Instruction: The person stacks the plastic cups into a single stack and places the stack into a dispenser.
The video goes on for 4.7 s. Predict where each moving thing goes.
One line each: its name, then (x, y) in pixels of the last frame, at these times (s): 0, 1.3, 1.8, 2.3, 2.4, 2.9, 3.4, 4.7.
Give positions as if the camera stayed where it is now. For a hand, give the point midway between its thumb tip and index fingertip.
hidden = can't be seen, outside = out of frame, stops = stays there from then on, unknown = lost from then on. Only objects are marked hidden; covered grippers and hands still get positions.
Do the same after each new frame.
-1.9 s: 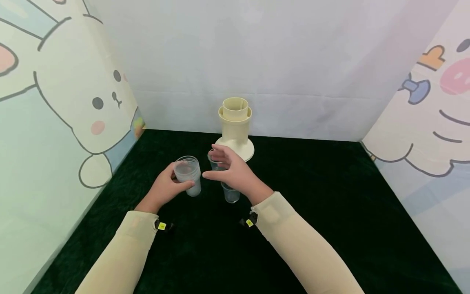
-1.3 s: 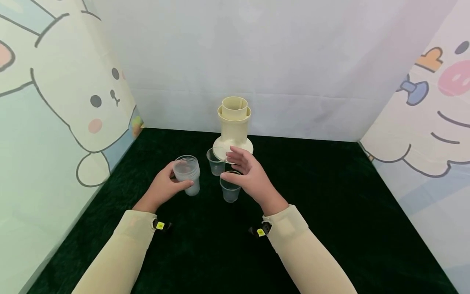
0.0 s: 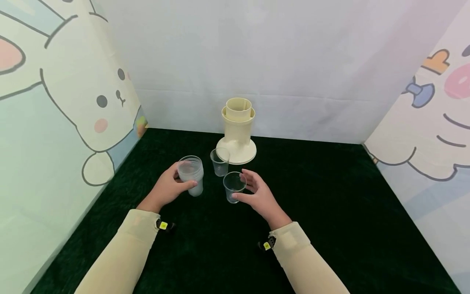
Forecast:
clear plastic cup: (234, 187) (234, 186) (234, 183) (233, 176) (232, 173) (223, 163) (215, 159) hidden
right hand: (237, 182) (235, 180) (236, 178) (235, 168) (234, 166) (225, 155) (215, 150) unknown

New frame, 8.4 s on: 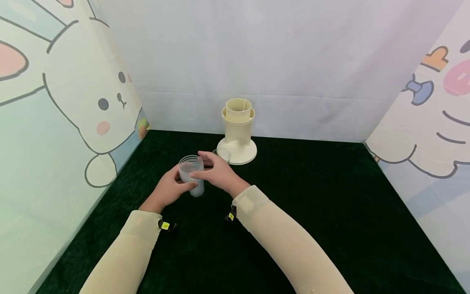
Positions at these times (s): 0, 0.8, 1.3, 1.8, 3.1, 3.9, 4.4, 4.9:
right hand: (192, 162) (204, 157) (217, 152) (224, 151) (218, 155) (220, 157) (223, 150) unknown

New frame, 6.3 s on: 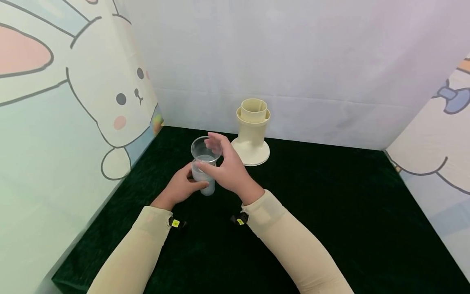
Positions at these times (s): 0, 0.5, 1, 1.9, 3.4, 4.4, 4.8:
clear plastic cup: (206, 154) (204, 152) (202, 154) (203, 158) (203, 168) hidden hidden
left hand: (206, 174) (206, 173) (205, 173) (205, 173) (206, 173) (196, 168) (194, 167)
right hand: (201, 148) (199, 143) (197, 143) (197, 148) (198, 163) (204, 162) (205, 166)

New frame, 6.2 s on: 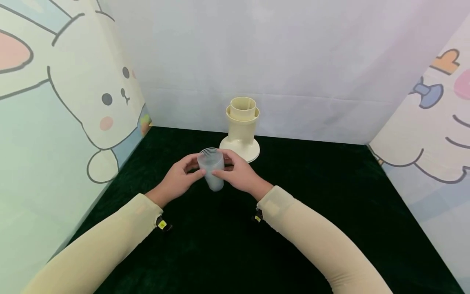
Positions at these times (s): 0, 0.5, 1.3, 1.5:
stack of translucent plastic cups: (212, 168) (225, 161) (242, 144) hidden
left hand: (204, 162) (218, 154) (237, 132) unknown
right hand: (213, 160) (227, 152) (246, 131) unknown

